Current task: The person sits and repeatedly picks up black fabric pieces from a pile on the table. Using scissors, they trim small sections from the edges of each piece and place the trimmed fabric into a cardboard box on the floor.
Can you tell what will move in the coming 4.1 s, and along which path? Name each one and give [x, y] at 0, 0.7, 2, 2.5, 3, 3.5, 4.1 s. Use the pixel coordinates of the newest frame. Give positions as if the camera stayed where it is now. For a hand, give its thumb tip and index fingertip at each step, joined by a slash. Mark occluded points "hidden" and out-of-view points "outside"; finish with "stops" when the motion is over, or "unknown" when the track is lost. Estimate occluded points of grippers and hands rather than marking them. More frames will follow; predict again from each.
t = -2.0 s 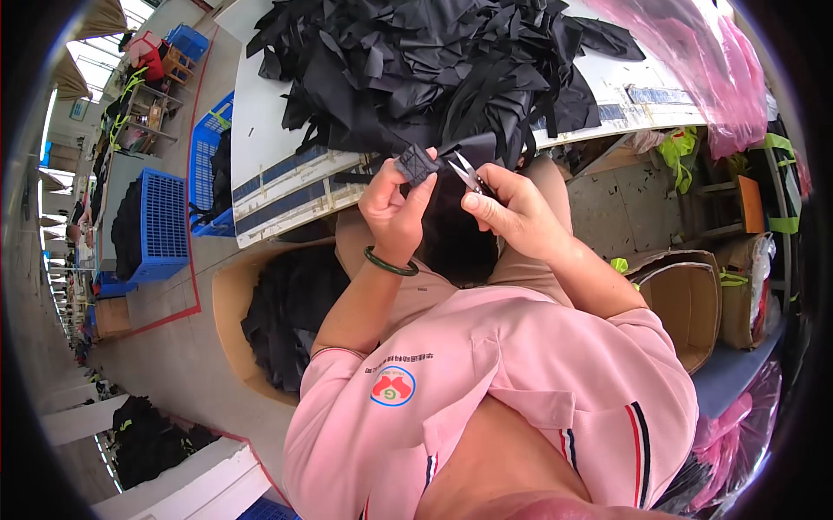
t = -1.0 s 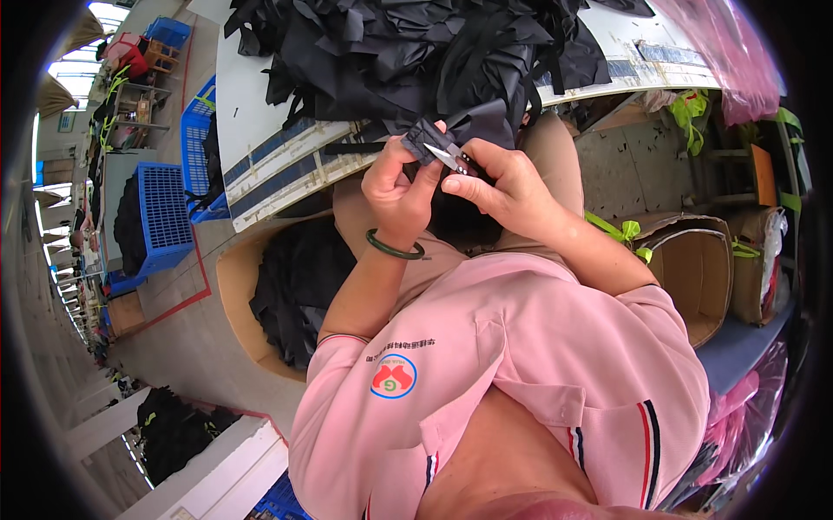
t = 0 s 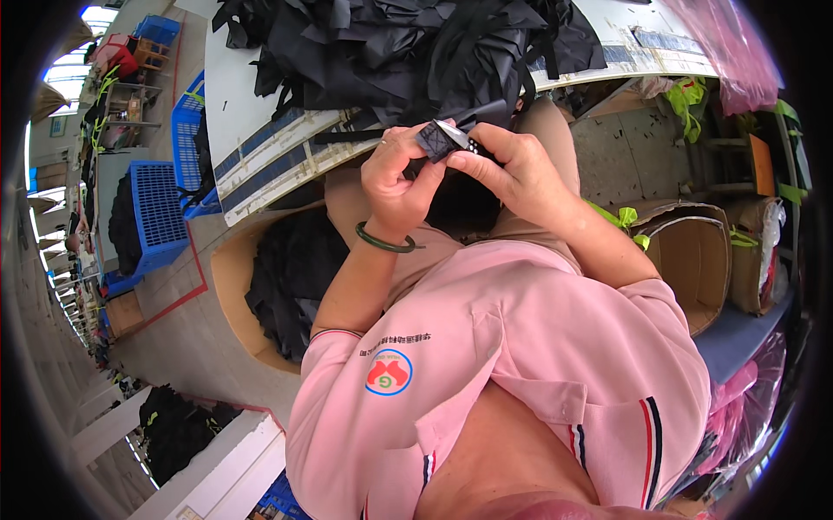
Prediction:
small black-handled scissors: [471, 146] [488, 159] [496, 186] [487, 200] [493, 184] [479, 164] [482, 166]
black fabric piece with strap: [448, 134] [449, 174] [444, 235] [443, 250] [445, 251] [459, 174] [461, 179]
left hand: [444, 153]/[440, 140] [446, 184]/[451, 166] [432, 219]/[445, 212] [433, 233]/[452, 229] [446, 225]/[466, 216] [451, 172]/[458, 157] [456, 178]/[461, 165]
right hand: [451, 164]/[474, 157] [484, 190]/[510, 165] [495, 221]/[504, 192] [489, 232]/[509, 203] [494, 215]/[505, 190] [472, 194]/[496, 167] [476, 195]/[502, 173]

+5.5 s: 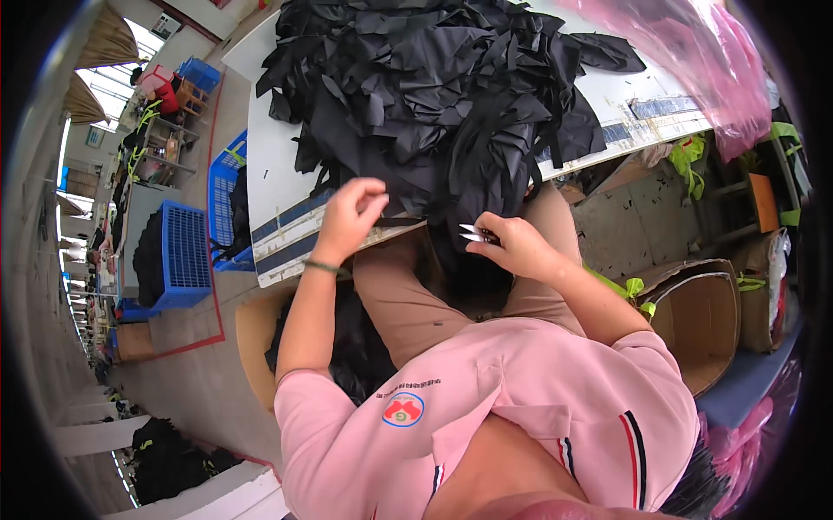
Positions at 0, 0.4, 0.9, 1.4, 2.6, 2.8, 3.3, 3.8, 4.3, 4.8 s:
small black-handled scissors: [483, 235] [509, 251] [478, 247] [434, 198] [511, 227] [521, 231] [526, 241] [504, 253] [492, 219] [487, 219]
black fabric piece with strap: [358, 162] [342, 163] [333, 229] [323, 243] [458, 259] [465, 275] [453, 295] [483, 320] [467, 275] [472, 280]
left hand: [382, 215]/[377, 206] [361, 162]/[331, 133] [275, 236]/[258, 230] [304, 295]/[276, 282] [459, 276]/[444, 247] [456, 270]/[444, 254] [441, 304]/[448, 290] [507, 287]/[514, 284] [466, 267]/[459, 255] [458, 267]/[456, 254]
right hand: [476, 248]/[486, 233] [501, 263]/[512, 253] [458, 253]/[462, 252] [399, 225]/[402, 207] [468, 249]/[481, 243] [476, 254]/[485, 238] [492, 280]/[492, 271] [475, 280]/[480, 273] [467, 242]/[469, 238] [468, 243]/[463, 240]

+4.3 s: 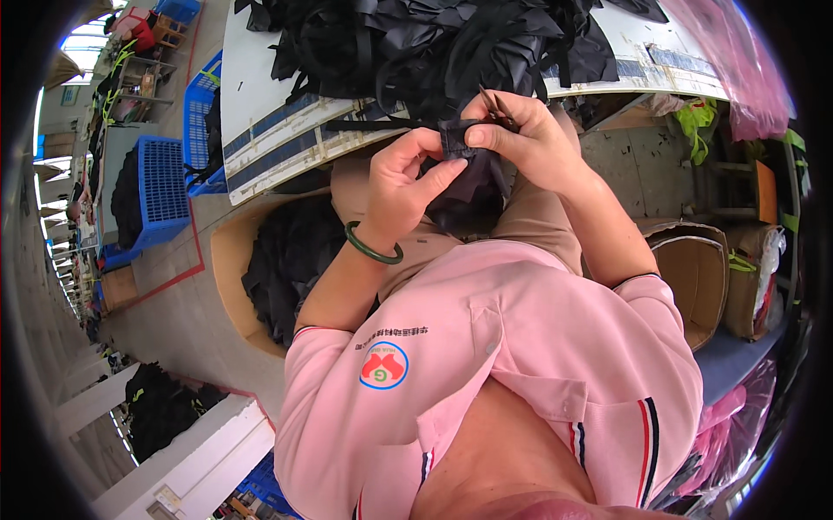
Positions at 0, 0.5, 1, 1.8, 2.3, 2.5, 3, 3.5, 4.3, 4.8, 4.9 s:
small black-handled scissors: [498, 113] [491, 115] [486, 122] [468, 157] [472, 159] [472, 158] [481, 160] [488, 165] [499, 169] [503, 184] [502, 187]
black fabric piece with strap: [463, 175] [468, 184] [470, 178] [458, 134] [459, 137] [460, 137] [462, 145] [463, 175] [468, 200] [441, 216] [440, 219]
left hand: [462, 166]/[455, 152] [453, 167]/[451, 151] [453, 169]/[453, 156] [443, 150]/[439, 133] [447, 151]/[443, 140] [445, 155]/[442, 142] [452, 160]/[449, 150] [451, 173]/[452, 157] [452, 188]/[463, 173] [435, 196]/[452, 191] [436, 200]/[451, 195]
right hand: [467, 135]/[469, 133] [467, 140]/[460, 137] [467, 141]/[464, 133] [448, 179]/[473, 175] [452, 177]/[472, 179] [453, 177]/[472, 178] [461, 172]/[474, 183] [473, 187]/[498, 177] [487, 191]/[512, 181] [500, 216]/[513, 186] [499, 218]/[514, 189]

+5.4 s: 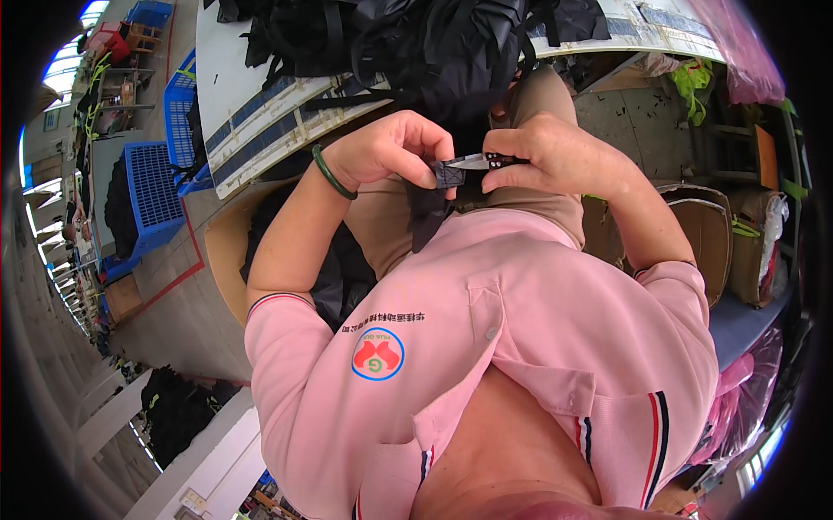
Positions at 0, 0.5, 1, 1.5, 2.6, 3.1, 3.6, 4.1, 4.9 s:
small black-handled scissors: [491, 161] [488, 166] [475, 126] [481, 127] [478, 118] [477, 139] [490, 129] [481, 27] [506, 63]
black fabric piece with strap: [431, 200] [435, 209] [452, 138] [451, 143] [295, 242] hidden hidden hidden hidden
black fabric piece with strap: hidden hidden hidden hidden hidden outside outside [303, 5] [424, 96]
left hand: [429, 185]/[445, 179] [437, 190]/[454, 185] [441, 125]/[449, 104] [445, 130]/[449, 110] [327, 282]/[318, 276] outside outside [98, 190]/[85, 142] [374, 94]/[390, 64]
right hand: [488, 190]/[510, 165] [492, 194]/[505, 169] [467, 154]/[499, 128] [471, 156]/[502, 137] [470, 139]/[487, 116] [473, 155]/[484, 136] [487, 144]/[495, 128] [411, 55]/outside [462, 77]/[487, 87]

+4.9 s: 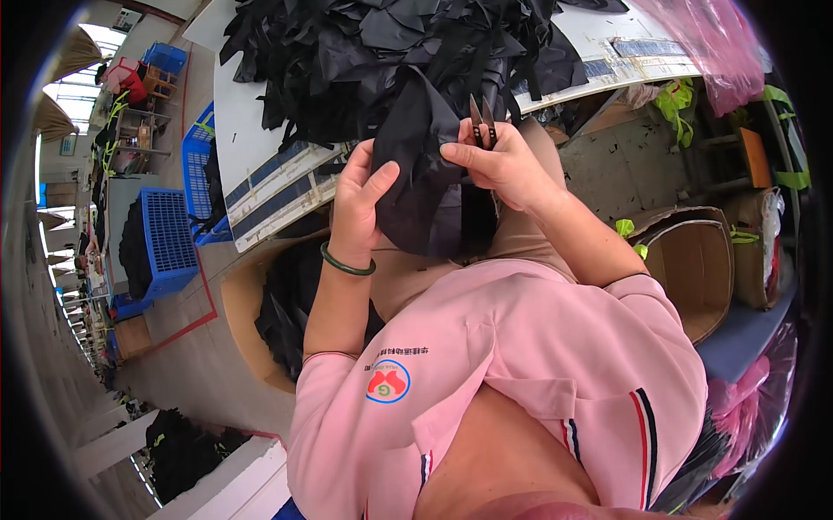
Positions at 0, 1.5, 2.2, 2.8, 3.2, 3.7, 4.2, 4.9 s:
small black-handled scissors: [484, 130] [494, 148] [484, 129] [471, 138] [458, 146] [452, 181] [444, 178] [445, 178]
black fabric piece with strap: [418, 166] [409, 208] [437, 201] [432, 199] [439, 204] [413, 171] [417, 165] [415, 162]
left hand: [378, 167]/[390, 138] [402, 193]/[400, 184] [435, 181]/[423, 151] [430, 186]/[424, 176] [437, 195]/[433, 184] [412, 169]/[408, 156] [422, 173]/[410, 167] [419, 169]/[411, 162]
right hand: [449, 146]/[470, 153] [461, 177]/[463, 170] [448, 153]/[449, 147] [442, 160]/[436, 157] [448, 176]/[447, 172] [445, 198]/[455, 208] [437, 191]/[443, 206] [432, 193]/[442, 197]

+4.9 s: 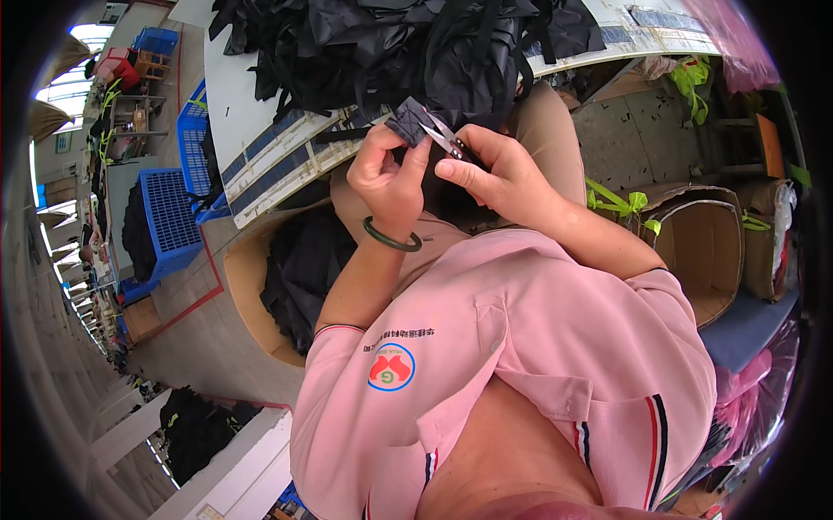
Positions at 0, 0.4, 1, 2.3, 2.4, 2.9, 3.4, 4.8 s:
small black-handled scissors: [454, 147] [452, 143] [460, 144] [466, 143] [468, 142] [485, 126] [484, 148] [487, 196]
black fabric piece with strap: [419, 130] [427, 133] [429, 137] [436, 145] [437, 145] [442, 166] [443, 180] [437, 229]
left hand: [424, 137]/[415, 129] [435, 143]/[421, 138] [440, 146]/[427, 139] [449, 151]/[440, 143] [449, 151]/[440, 143] [445, 158]/[441, 146] [445, 174]/[447, 157] [437, 222]/[445, 213]
right hand: [440, 165]/[451, 168] [438, 167]/[458, 161] [441, 166]/[463, 150] [449, 162]/[473, 158] [451, 161]/[472, 157] [472, 149]/[491, 152] [477, 182]/[503, 155] [490, 228]/[501, 193]

